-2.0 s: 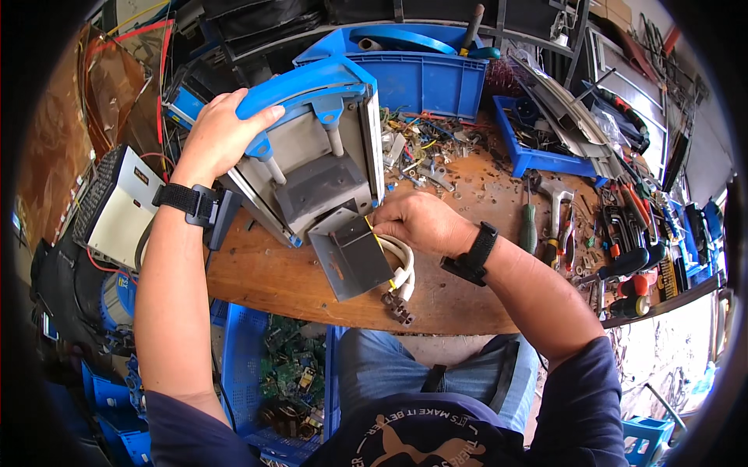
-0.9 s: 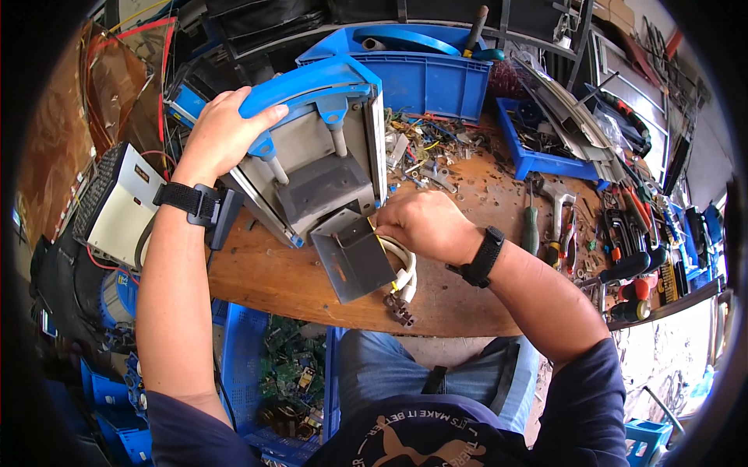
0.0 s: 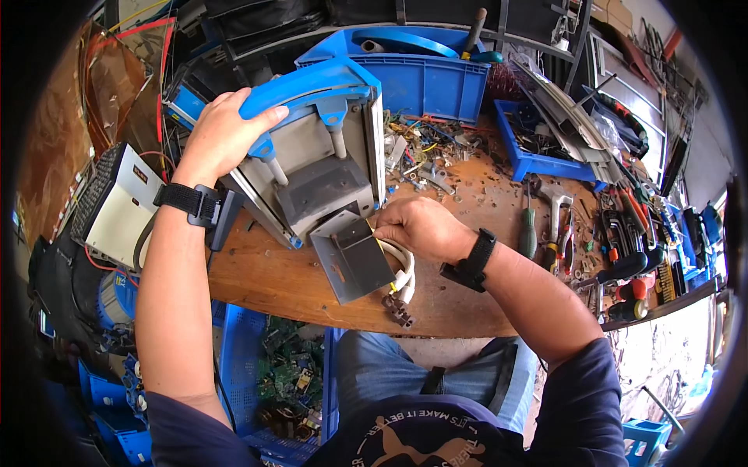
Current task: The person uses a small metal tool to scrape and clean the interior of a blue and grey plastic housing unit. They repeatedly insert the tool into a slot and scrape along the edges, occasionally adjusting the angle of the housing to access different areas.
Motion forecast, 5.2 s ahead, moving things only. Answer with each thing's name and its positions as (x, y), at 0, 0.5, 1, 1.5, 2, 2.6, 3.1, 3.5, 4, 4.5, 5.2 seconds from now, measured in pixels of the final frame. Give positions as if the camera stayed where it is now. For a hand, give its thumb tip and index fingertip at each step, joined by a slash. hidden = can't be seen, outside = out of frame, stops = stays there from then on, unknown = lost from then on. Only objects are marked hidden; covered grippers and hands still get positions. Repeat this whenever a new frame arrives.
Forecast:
small metal hex key: (360, 241) (358, 240) (360, 236) hidden hidden (334, 257) (347, 249) (356, 243) (359, 255) (350, 245) (347, 248)
left hand: (282, 110)/(242, 90) (284, 110)/(245, 90) (283, 111)/(245, 92) (289, 110)/(253, 95) (283, 112)/(259, 99) (283, 110)/(247, 92) (280, 111)/(243, 91) (280, 111)/(241, 91) (276, 112)/(237, 91) (266, 111)/(234, 93) (267, 110)/(236, 92)
right hand: (378, 234)/(382, 231) (376, 233)/(382, 228) (380, 228)/(388, 218) (294, 297)/(290, 277) (319, 240)/(324, 228) (358, 266)/(372, 252) (358, 266)/(370, 255) (376, 253)/(386, 254) (382, 260)/(388, 254) (373, 242)/(375, 236) (369, 248)/(374, 244)

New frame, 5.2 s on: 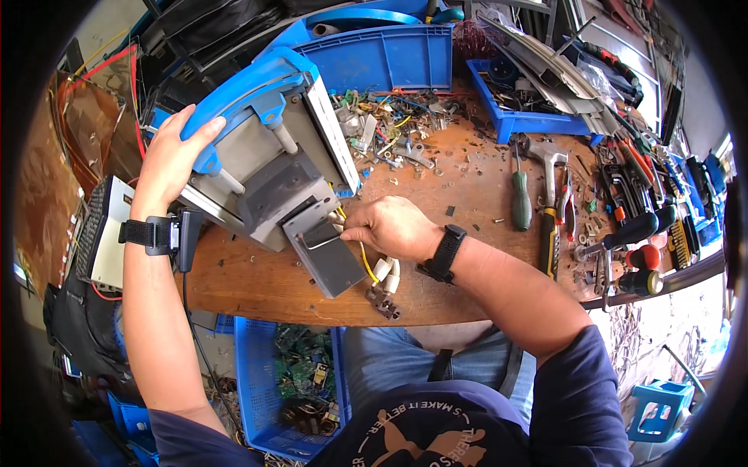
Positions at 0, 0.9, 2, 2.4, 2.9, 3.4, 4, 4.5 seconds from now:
small metal hex key: (324, 243) (342, 226) (413, 320) (405, 296) (338, 246) (326, 243) stops
left hand: (215, 121)/(188, 108) (220, 126)/(189, 104) (417, 333)/(427, 313) (426, 299)/(430, 281) (291, 300)/(311, 286) (313, 266)/(331, 268) (302, 264)/(330, 266) (304, 265)/(329, 263)
right hand: (345, 240)/(353, 234) (368, 234)/(378, 232) (435, 327)/(433, 331) (430, 314)/(423, 311) (368, 247)/(366, 244) (356, 241)/(357, 236) (357, 234)/(358, 230) (361, 229)/(354, 225)

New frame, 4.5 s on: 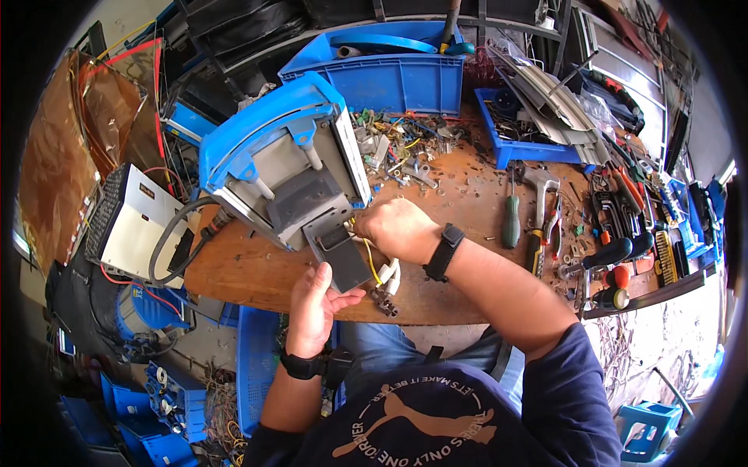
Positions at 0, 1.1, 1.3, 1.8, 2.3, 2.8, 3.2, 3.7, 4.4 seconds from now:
right hand: (370, 237)/(364, 233) (371, 239)/(370, 236) (374, 236)/(371, 233) (371, 231)/(371, 230) (366, 209)/(368, 222) (305, 230)/(313, 226) (298, 234)/(308, 229) (312, 222)/(322, 219) (376, 241)/(377, 239)

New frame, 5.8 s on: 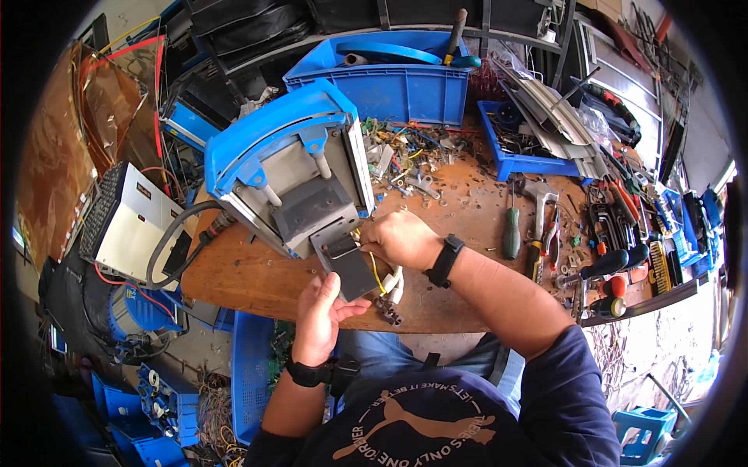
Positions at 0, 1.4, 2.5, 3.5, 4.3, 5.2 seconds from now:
small metal hex key: (345, 253) (348, 249) hidden hidden (467, 267) (459, 290)
left hand: (330, 273)/(346, 275) (334, 273)/(348, 271) (346, 277)/(349, 273) (363, 273)/(358, 268) (233, 160)/(206, 143) (257, 124)/(248, 112)
right hand: (370, 249)/(371, 246) (371, 245)/(370, 239) (316, 257)/(317, 249) (380, 235)/(393, 228) (480, 282)/(484, 276) (470, 305)/(478, 293)

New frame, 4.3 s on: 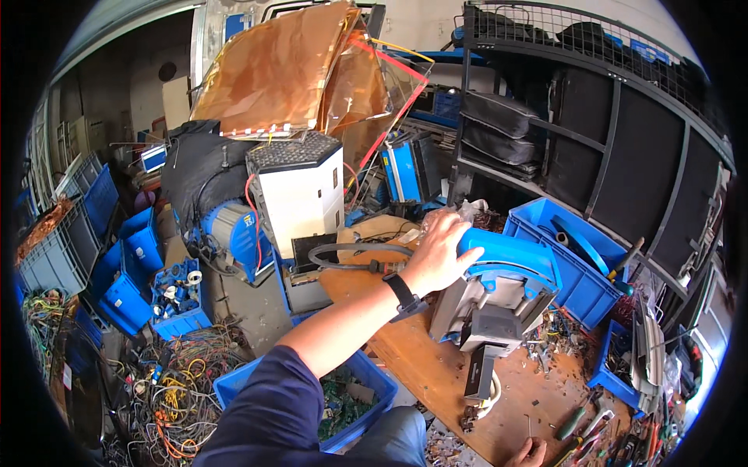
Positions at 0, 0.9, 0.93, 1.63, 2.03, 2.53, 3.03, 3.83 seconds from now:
small metal hex key: (529, 427) (509, 440) (509, 440) (509, 442) (520, 440) (546, 430) (548, 409) (546, 374)
left hand: (479, 255)/(469, 227) (505, 247)/(499, 230) (505, 249)/(500, 232) (497, 273)/(500, 243) (502, 279)/(504, 249) (505, 279)/(505, 249) (509, 278)/(509, 247) (507, 270)/(505, 243)
right hand: (530, 441)/(534, 440) (508, 454)/(518, 450) (507, 454)/(518, 450) (510, 455)/(516, 448) (519, 454)/(525, 450) (542, 448)/(534, 453) (548, 427)/(540, 427) (540, 400)/(540, 389)

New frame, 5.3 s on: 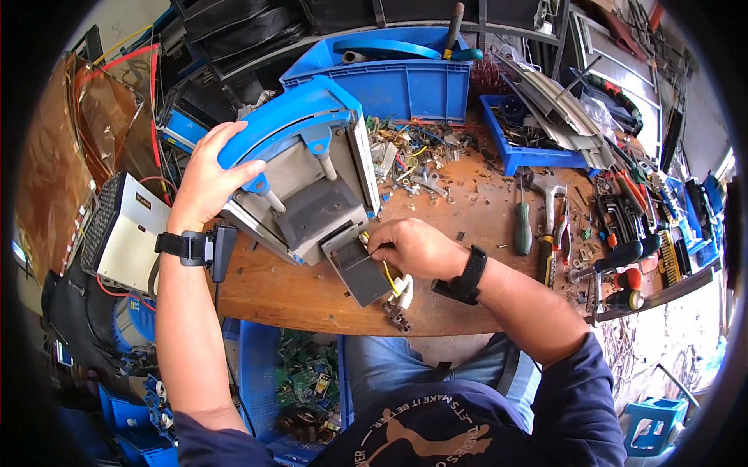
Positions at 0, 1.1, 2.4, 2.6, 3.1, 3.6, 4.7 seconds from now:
right hand: (379, 256)/(376, 250) (376, 249)/(374, 245) (374, 258)/(377, 255) (374, 260)/(379, 255) (373, 256)/(377, 249) (375, 255)/(381, 248) (329, 259)/(332, 254)

